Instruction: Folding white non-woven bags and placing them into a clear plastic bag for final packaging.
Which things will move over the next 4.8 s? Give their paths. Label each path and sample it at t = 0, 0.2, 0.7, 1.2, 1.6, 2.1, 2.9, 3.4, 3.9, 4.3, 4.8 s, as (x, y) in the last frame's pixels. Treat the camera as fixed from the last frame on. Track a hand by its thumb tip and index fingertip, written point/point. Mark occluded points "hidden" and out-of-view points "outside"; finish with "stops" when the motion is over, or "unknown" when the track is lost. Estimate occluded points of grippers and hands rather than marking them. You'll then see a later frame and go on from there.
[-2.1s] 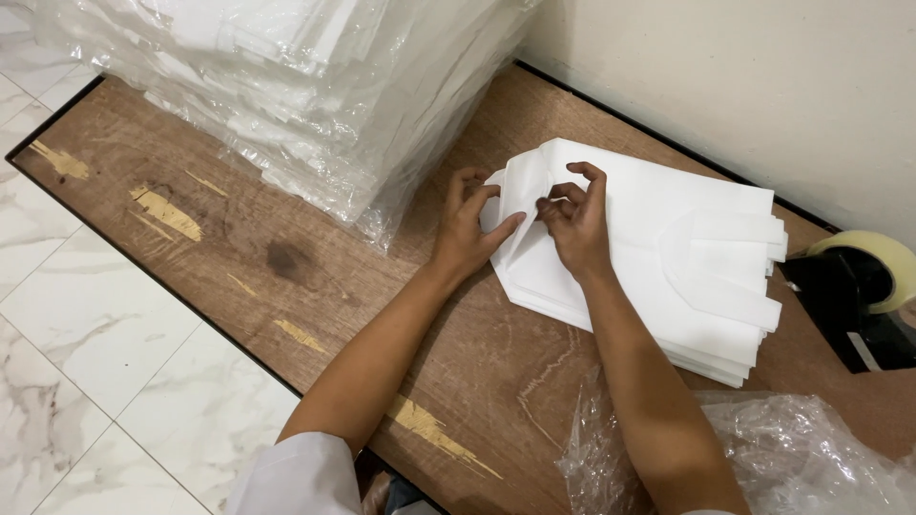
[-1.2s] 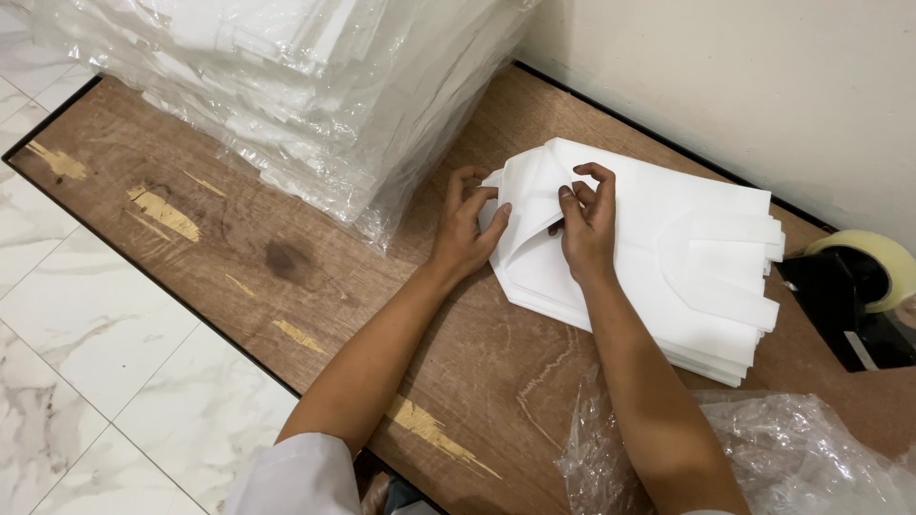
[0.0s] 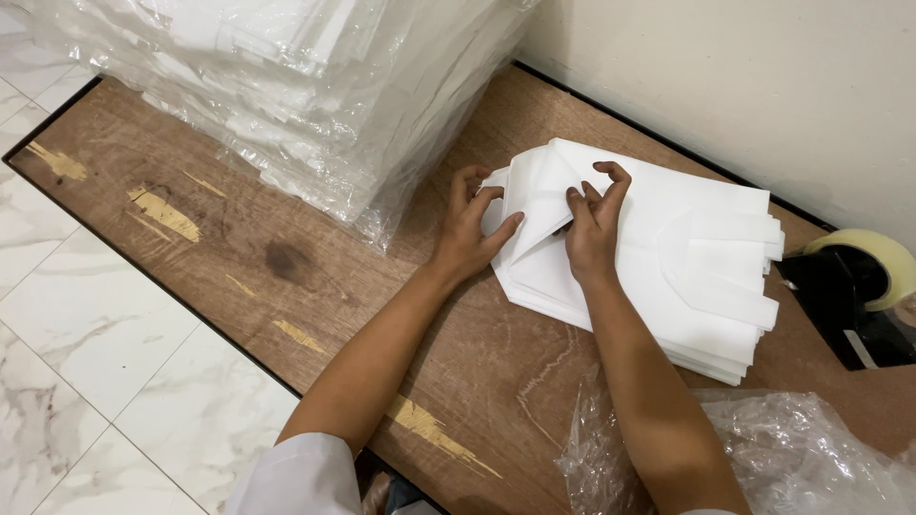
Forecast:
left hand: (522, 213)/(505, 194) (517, 209)/(505, 194) (516, 209)/(505, 194) (521, 213)/(506, 194) (525, 215)/(506, 197) (523, 213)/(507, 194) (524, 217)/(511, 197) (527, 222)/(519, 199) (529, 224)/(523, 199) (526, 220)/(517, 197) (529, 223)/(529, 203)
right hand: (573, 194)/(596, 170) (578, 197)/(592, 175) (577, 186)/(576, 174) (559, 189)/(568, 174) (558, 193)/(563, 172) (570, 202)/(568, 181) (581, 190)/(578, 177) (580, 193)/(580, 172) (581, 186)/(581, 171) (591, 200)/(602, 177) (582, 201)/(593, 182)

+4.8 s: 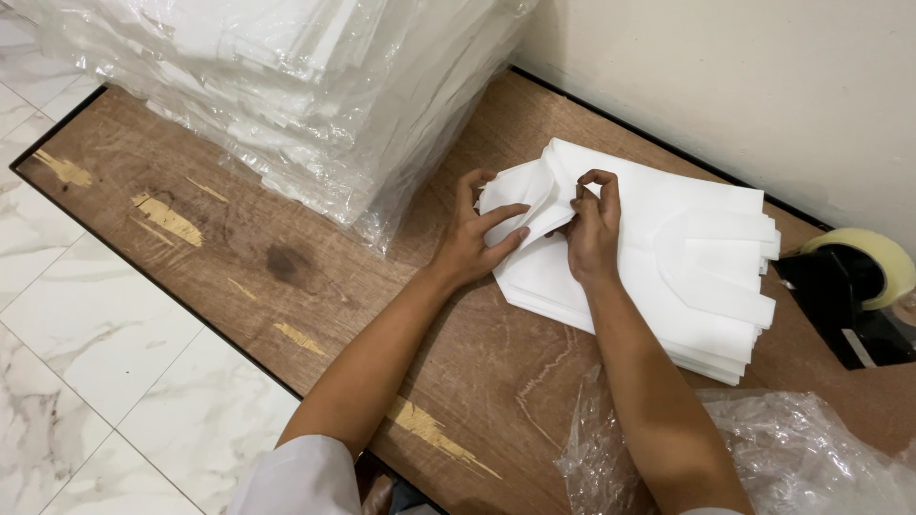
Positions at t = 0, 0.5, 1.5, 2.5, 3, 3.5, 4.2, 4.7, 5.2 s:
left hand: (526, 225)/(525, 205) (534, 243)/(542, 218) (524, 228)/(525, 203) (475, 199)/(467, 190) (509, 215)/(507, 205) (484, 205)/(479, 193) (512, 214)/(507, 209) (538, 237)/(524, 217) (513, 225)/(505, 180)
right hand: (578, 203)/(589, 184) (563, 201)/(587, 182) (563, 208)/(547, 204) (567, 207)/(585, 193) (557, 204)/(559, 197) (552, 205)/(568, 192) (550, 205)/(562, 191) (545, 201)/(553, 186) (540, 197)/(549, 172)

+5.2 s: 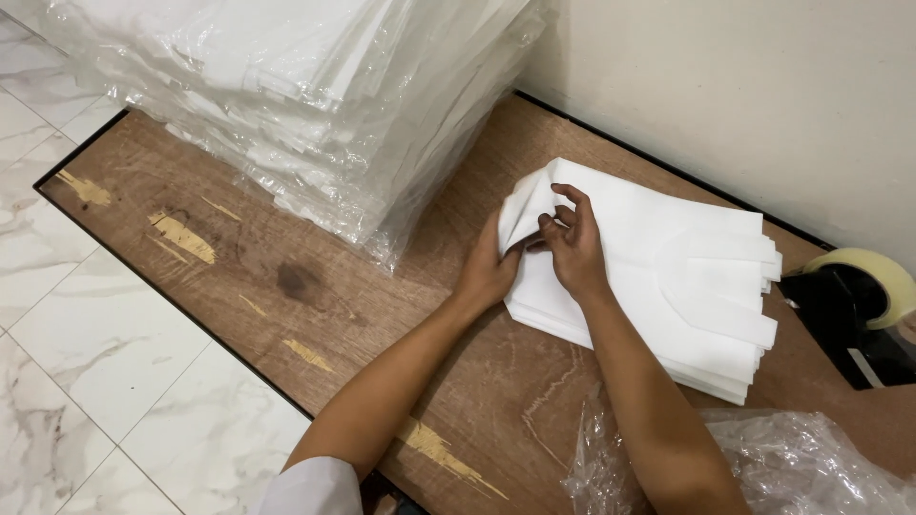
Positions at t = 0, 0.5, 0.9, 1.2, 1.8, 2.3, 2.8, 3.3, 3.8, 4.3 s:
left hand: (519, 244)/(511, 201) (511, 227)/(489, 190) (513, 235)/(502, 196) (519, 239)/(531, 214) (536, 250)/(498, 191) (519, 227)/(497, 191) (516, 224)/(510, 219) (528, 230)/(512, 223) (529, 232)/(513, 222) (515, 223)/(511, 218)
right hand: (544, 217)/(553, 193) (540, 221)/(544, 203) (536, 222)/(541, 206) (541, 215)/(538, 209) (568, 218)/(570, 199) (579, 211)/(570, 203) (565, 205)/(552, 203) (590, 203)/(570, 188) (560, 214)/(566, 189) (588, 209)/(589, 199)

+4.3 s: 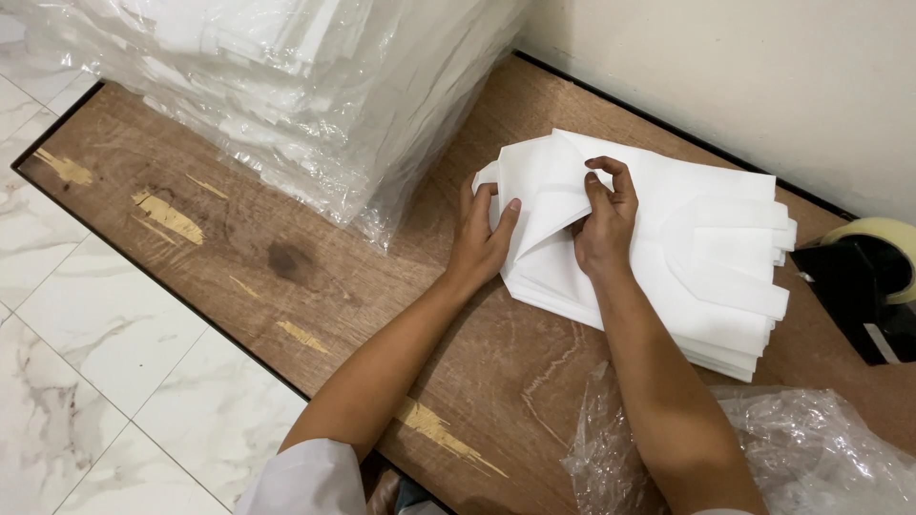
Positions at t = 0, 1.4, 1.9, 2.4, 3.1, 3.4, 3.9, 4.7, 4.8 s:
left hand: (514, 196)/(510, 191) (514, 201)/(487, 166) (513, 200)/(487, 163) (517, 206)/(511, 170) (519, 212)/(529, 191) (507, 201)/(487, 170) (504, 209)/(497, 183) (489, 200)/(468, 174) (493, 197)/(468, 179)
right hand: (593, 179)/(594, 168) (581, 192)/(578, 170) (578, 193)/(573, 169) (572, 193)/(571, 167) (546, 202)/(517, 186) (539, 199)/(541, 190) (550, 196)/(533, 198) (564, 193)/(557, 199) (564, 192)/(557, 199)

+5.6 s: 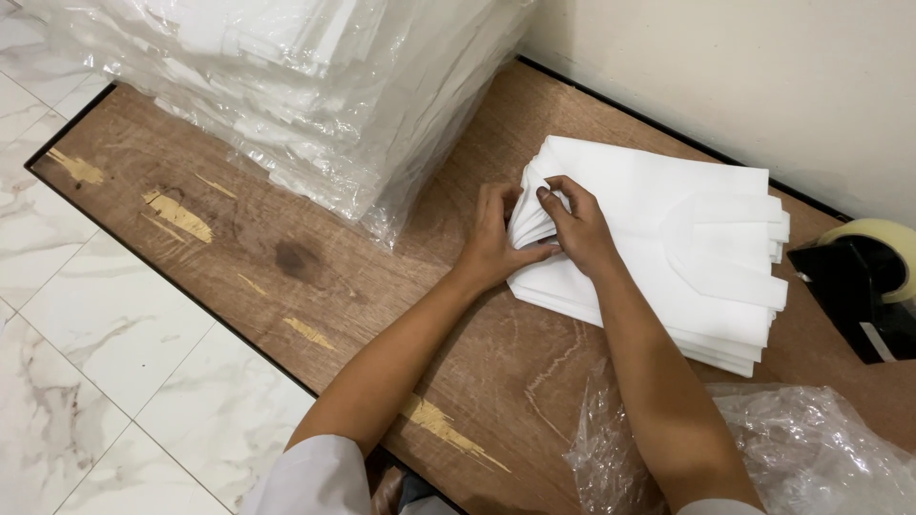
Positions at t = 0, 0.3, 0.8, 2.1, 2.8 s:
stack of white non-woven bags: (643, 245) (637, 246) (620, 243) (624, 252) (644, 265)
left hand: (554, 248)/(519, 192) (521, 224)/(503, 174) (501, 210)/(488, 176) (549, 227)/(529, 196) outside/(721, 484)
right hand: (542, 192)/(533, 192) (542, 186)/(552, 165) (625, 151)/(617, 144) (756, 192)/(780, 173) (915, 244)/(898, 227)

